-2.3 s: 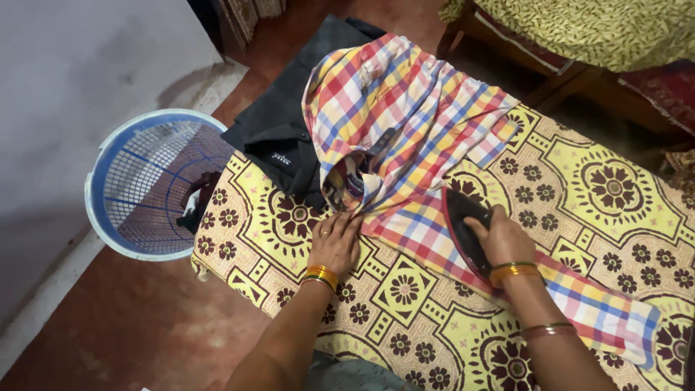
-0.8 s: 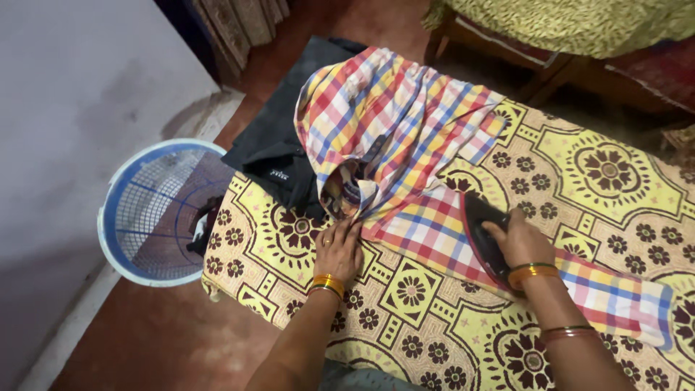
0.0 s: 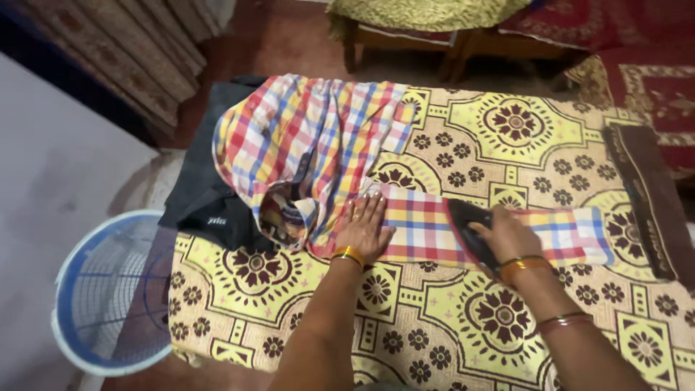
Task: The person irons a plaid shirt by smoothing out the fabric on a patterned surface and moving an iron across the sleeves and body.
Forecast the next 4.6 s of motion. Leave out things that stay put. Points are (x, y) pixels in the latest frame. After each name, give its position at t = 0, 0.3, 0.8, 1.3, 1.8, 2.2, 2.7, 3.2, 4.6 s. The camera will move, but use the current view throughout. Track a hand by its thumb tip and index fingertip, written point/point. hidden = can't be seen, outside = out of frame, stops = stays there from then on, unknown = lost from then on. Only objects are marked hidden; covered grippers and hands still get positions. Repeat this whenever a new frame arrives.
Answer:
black and red iron: (474, 234) (548, 258) (418, 238) (386, 237) (377, 243) (437, 232) (587, 257) (572, 243) (547, 232)
multicolored plaid shirt: (331, 174) (334, 177) (316, 177) (313, 173) (316, 166) (314, 173) (322, 175) (321, 168) (321, 167)
left hand: (392, 229)/(381, 198) (389, 230)/(378, 199) (325, 255)/(314, 230) (325, 262)/(316, 231) (324, 257)/(315, 228) (325, 255)/(317, 227) (404, 232)/(391, 210) (391, 234)/(382, 204) (389, 234)/(382, 205)
right hand: (470, 224)/(491, 222) (541, 247)/(571, 249) (409, 249)/(423, 235) (376, 242)/(390, 227) (364, 253)/(368, 243) (427, 224)/(444, 218) (599, 238)/(616, 258) (580, 219)/(613, 232) (551, 211)/(575, 218)

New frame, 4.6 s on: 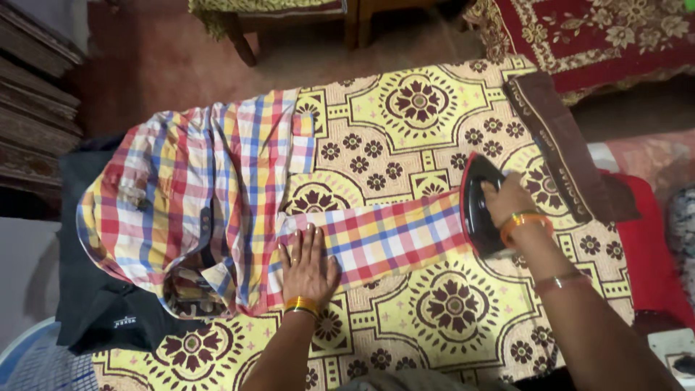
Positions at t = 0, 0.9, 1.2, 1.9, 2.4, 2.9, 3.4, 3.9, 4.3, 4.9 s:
black and red iron: (485, 209) (494, 222) (495, 222) (452, 244) (441, 251) (434, 250) (477, 239) (407, 248) (495, 236) (528, 234)
left hand: (330, 259)/(316, 229) (333, 263)/(319, 231) (336, 261)/(320, 229) (317, 267)/(300, 234) (317, 267)/(300, 235) (315, 267)/(300, 235) stops
right hand: (484, 187)/(508, 186) (497, 199)/(521, 201) (494, 199)/(516, 201) (449, 225)/(474, 217) (438, 233)/(459, 231) (429, 232)/(452, 227) (479, 220)/(504, 220) (402, 239)/(421, 235) (498, 219)/(527, 216) (534, 215)/(565, 208)

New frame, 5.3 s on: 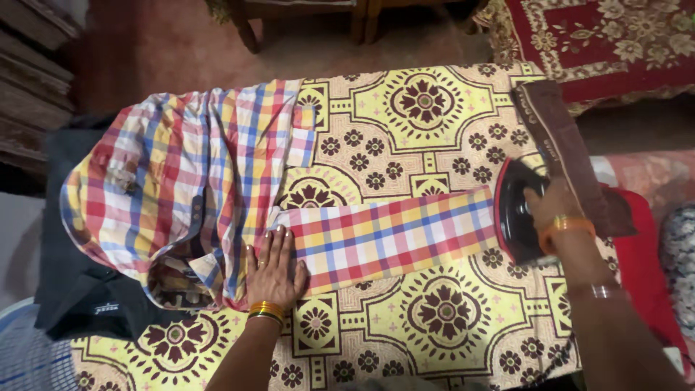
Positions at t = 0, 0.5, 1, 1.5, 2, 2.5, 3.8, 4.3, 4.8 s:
black and red iron: (522, 212) (493, 217) (463, 231) (447, 241) (420, 257) (519, 256) (583, 275) stops
multicolored plaid shirt: (221, 204) (222, 203) (222, 205) (223, 204) (223, 213) (227, 214) (232, 211) (234, 215) (294, 307)
left hand: (299, 262)/(287, 230) (299, 263)/(286, 230) (298, 262)/(286, 229) (298, 263)/(285, 230) (295, 268)/(283, 234) (298, 266)/(286, 231) (249, 285)/(257, 265) (234, 277)/(236, 264) (223, 292)/(229, 280)
right hand: (526, 190)/(556, 178) (496, 197)/(522, 199) (464, 213)/(488, 215) (443, 224)/(466, 220) (422, 245)/(431, 239) (531, 251)/(560, 241) (461, 297)/(462, 277) (457, 245)/(455, 240) (489, 310)/(488, 301)

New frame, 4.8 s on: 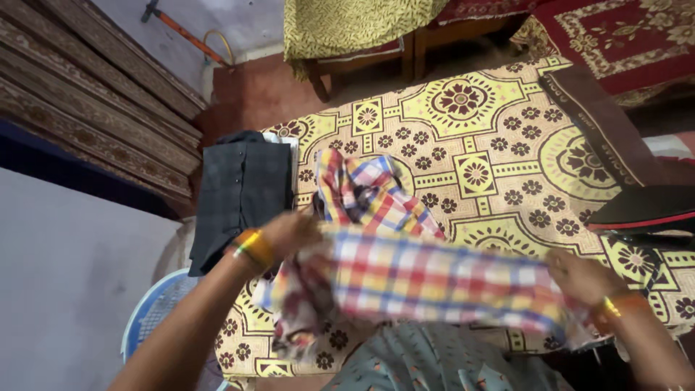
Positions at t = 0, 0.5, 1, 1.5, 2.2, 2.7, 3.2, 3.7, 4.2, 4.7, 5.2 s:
multicolored plaid shirt: (364, 255) (381, 225) (384, 232) (382, 229) (385, 230) (379, 230) (373, 227) (372, 225) (367, 225) (365, 224) (365, 230)
left hand: (310, 241)/(314, 234) (360, 215)/(352, 198) (379, 231)/(345, 201) (382, 254)/(348, 198) (382, 238)/(348, 200) (375, 236)/(347, 197) (375, 255)/(374, 245) (372, 257)/(371, 246) (369, 255)/(369, 240) (343, 200)/(329, 185) (335, 213)/(307, 197)
right hand: (549, 261)/(549, 258) (487, 245)/(493, 222) (525, 231)/(533, 214) (540, 182)/(559, 162) (535, 242)/(527, 224) (482, 260)/(475, 233) (474, 259)/(473, 237) (412, 202)/(404, 181) (409, 199)/(403, 177) (405, 211)/(398, 190) (406, 210)/(400, 188)

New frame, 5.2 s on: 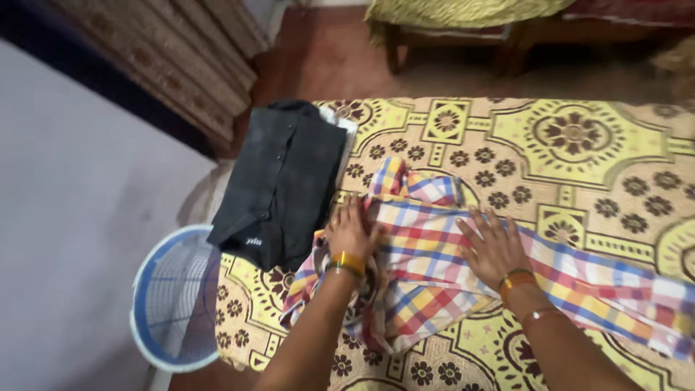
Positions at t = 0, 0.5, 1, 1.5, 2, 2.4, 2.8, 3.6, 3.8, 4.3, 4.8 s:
multicolored plaid shirt: (407, 255) (415, 269) (353, 321) (355, 237) (387, 210) (410, 215) (407, 199) stops
left hand: (378, 225)/(352, 198) (359, 265)/(365, 236) (265, 352)/(281, 338) (355, 123)/(346, 104) (375, 267)/(384, 249) (407, 202)/(406, 184) (406, 212)/(391, 175) (393, 204)/(394, 182) stops
right hand: (462, 247)/(462, 218) (522, 257)/(536, 231) (494, 361)/(479, 348) (608, 301)/(632, 282) (528, 323)/(547, 289) (529, 321)/(549, 290) (536, 321)/(553, 293) (533, 265)/(533, 252) (561, 285)/(562, 265) (638, 325)/(625, 307) (595, 252)/(599, 247)

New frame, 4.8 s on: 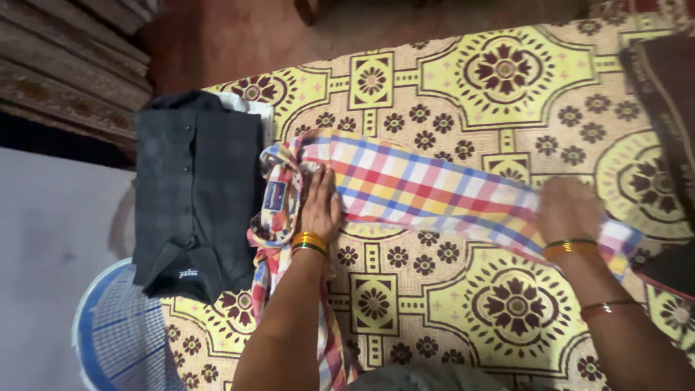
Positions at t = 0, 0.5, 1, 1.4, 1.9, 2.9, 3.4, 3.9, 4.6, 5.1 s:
black and red iron: (670, 272) (670, 272) (670, 272) (670, 272) (670, 272) (670, 272) (670, 272) (670, 272) (670, 272) (562, 250)
multicolored plaid shirt: (347, 190) (342, 191) (339, 188) (332, 190) (330, 192) (335, 188) (335, 190) (338, 189) (341, 194) (346, 203)
left hand: (335, 195)/(328, 169) (334, 198)/(328, 171) (327, 195)/(327, 173) (332, 237)/(331, 219) (333, 239)/(332, 214) (335, 237)/(342, 212) (335, 235)/(343, 213) (341, 238)/(356, 213) (358, 251)/(361, 225) (367, 259)/(366, 233)
right hand: (538, 195)/(540, 189) (437, 258)/(430, 249) (418, 192)/(406, 164) (415, 189)/(405, 163) (410, 185)/(404, 165) (430, 241)/(425, 224) (551, 276)/(555, 253) (569, 290)/(565, 265) outside (570, 257)/(585, 238)

